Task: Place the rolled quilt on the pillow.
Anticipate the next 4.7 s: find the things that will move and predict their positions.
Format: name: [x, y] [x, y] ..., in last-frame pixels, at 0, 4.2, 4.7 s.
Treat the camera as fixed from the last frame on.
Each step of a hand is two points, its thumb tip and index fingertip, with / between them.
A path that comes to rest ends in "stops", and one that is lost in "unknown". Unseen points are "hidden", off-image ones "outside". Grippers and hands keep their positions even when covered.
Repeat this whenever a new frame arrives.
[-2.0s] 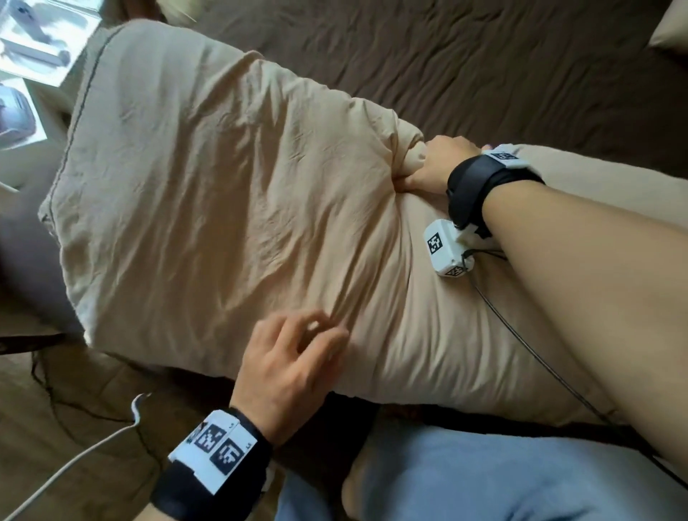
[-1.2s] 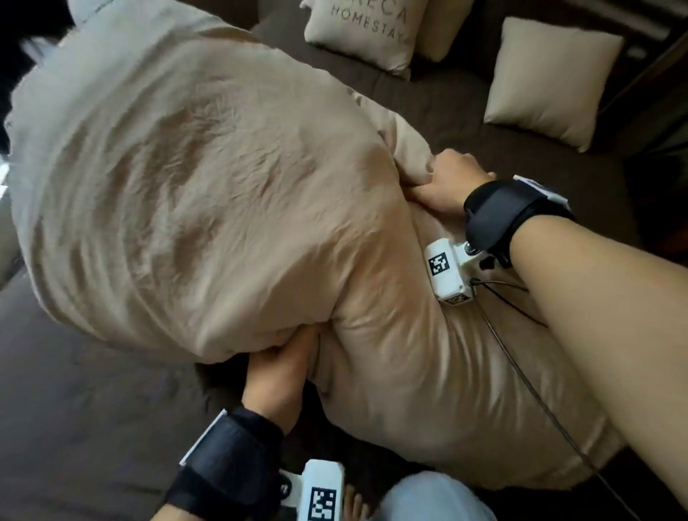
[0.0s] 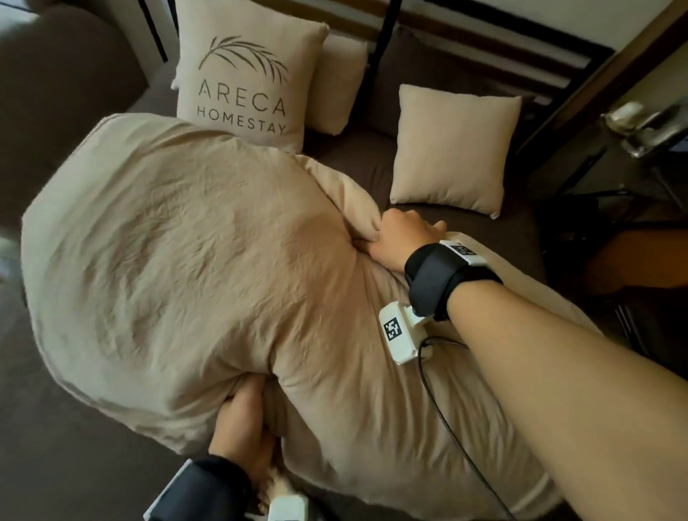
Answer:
rolled beige quilt: [296, 312] [322, 75] [303, 115]
left hand: [277, 364]/[274, 398] [278, 71]/[243, 92] [246, 131]/[245, 141]
right hand: [358, 232]/[385, 223] [289, 77]/[289, 75] [262, 66]/[273, 28]

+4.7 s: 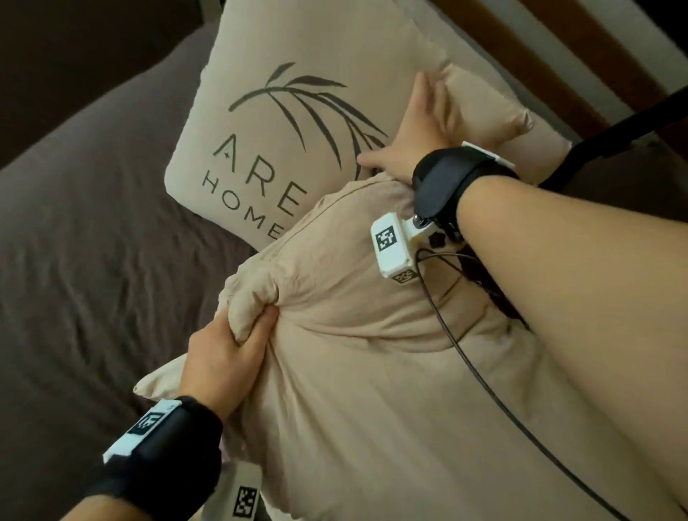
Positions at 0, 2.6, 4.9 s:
rolled beige quilt: [409, 376] outside hidden
beige Areca Homestay cushion: [323, 118] outside outside
left hand: [269, 307]/[263, 309] outside unknown
right hand: [366, 152]/[426, 79] outside unknown

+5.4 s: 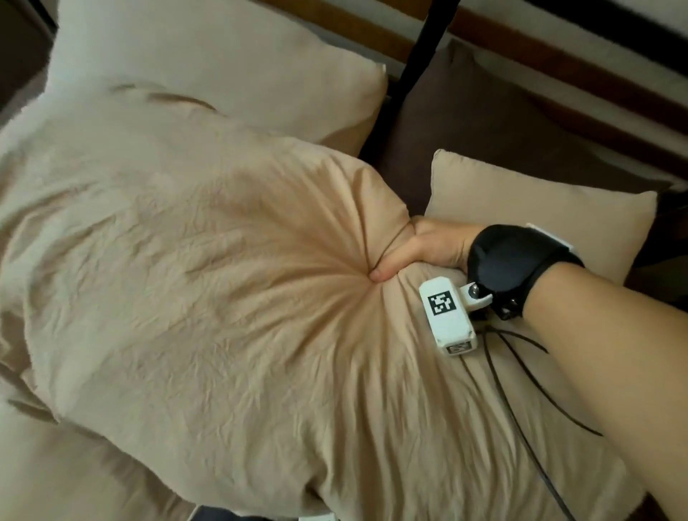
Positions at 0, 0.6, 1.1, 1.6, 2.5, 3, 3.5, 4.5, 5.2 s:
rolled beige quilt: [274, 317] [275, 255] [353, 269] [344, 275] [265, 317] [265, 317] [265, 317] [265, 317] [264, 289]
beige Areca Homestay cushion: [537, 220] [537, 220] [537, 220] [554, 227] outside [592, 421] [543, 453] outside [391, 514]
right hand: [374, 283]/[367, 251] [365, 216]/[380, 193] [475, 221]/[515, 173] [517, 212]/[532, 222] [520, 320]/[519, 314] [407, 476]/[421, 424] outside outside [321, 349]/[347, 294]

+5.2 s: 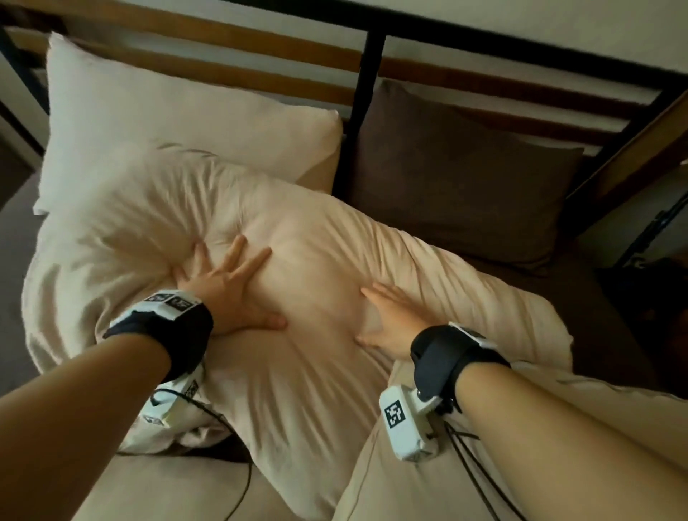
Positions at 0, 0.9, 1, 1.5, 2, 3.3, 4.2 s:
rolled beige quilt: [290, 295] [284, 312] [284, 307] [303, 239] [285, 265] [290, 262] [318, 252]
beige Areca Homestay cushion: [516, 462] [516, 462] [516, 462] [516, 462] [516, 462] [516, 462] [484, 405]
left hand: [288, 327]/[269, 249] [355, 467]/[339, 467] [360, 460]/[348, 466] [365, 327]/[370, 329] [258, 383]/[274, 366] [344, 378]/[348, 385] [396, 386]/[359, 353]
right hand: [354, 340]/[362, 288] [341, 298]/[362, 256] [345, 304]/[355, 269] [358, 182]/[351, 172] [356, 216]/[356, 185] [301, 342]/[297, 270] [403, 378]/[446, 292]

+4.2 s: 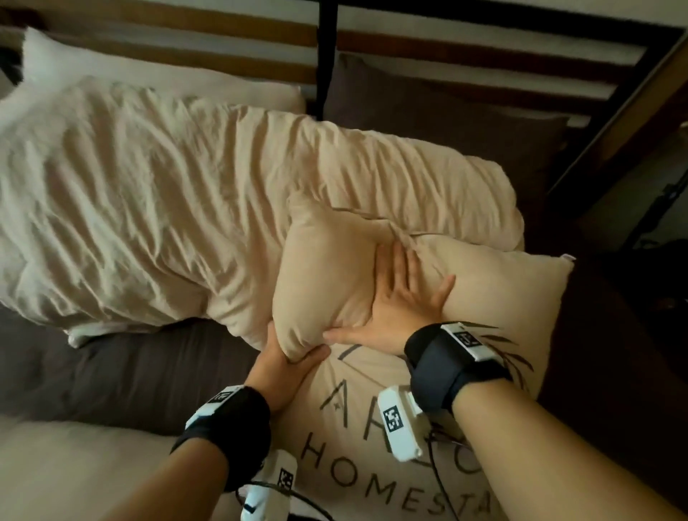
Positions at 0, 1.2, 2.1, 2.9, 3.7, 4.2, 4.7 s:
beige Areca Homestay cushion: [75, 473] [75, 473] outside [45, 379] [86, 359] [71, 371] [45, 389]
beige Areca Homestay cushion: [414, 360] [391, 334] [389, 402] [414, 387] [410, 349] [411, 355] [410, 366]
left hand: [330, 347]/[296, 316] [184, 217]/[159, 153] outside/[123, 467] [3, 319]/outside [127, 245]/[93, 254] [243, 361]/[189, 240] [191, 474]/[204, 336]
right hand: [326, 331]/[384, 245] [286, 208]/[335, 178] [273, 295]/[314, 262] [293, 280]/[306, 223] [374, 335]/[378, 334] [322, 357]/[333, 307] [325, 392]/[330, 322]

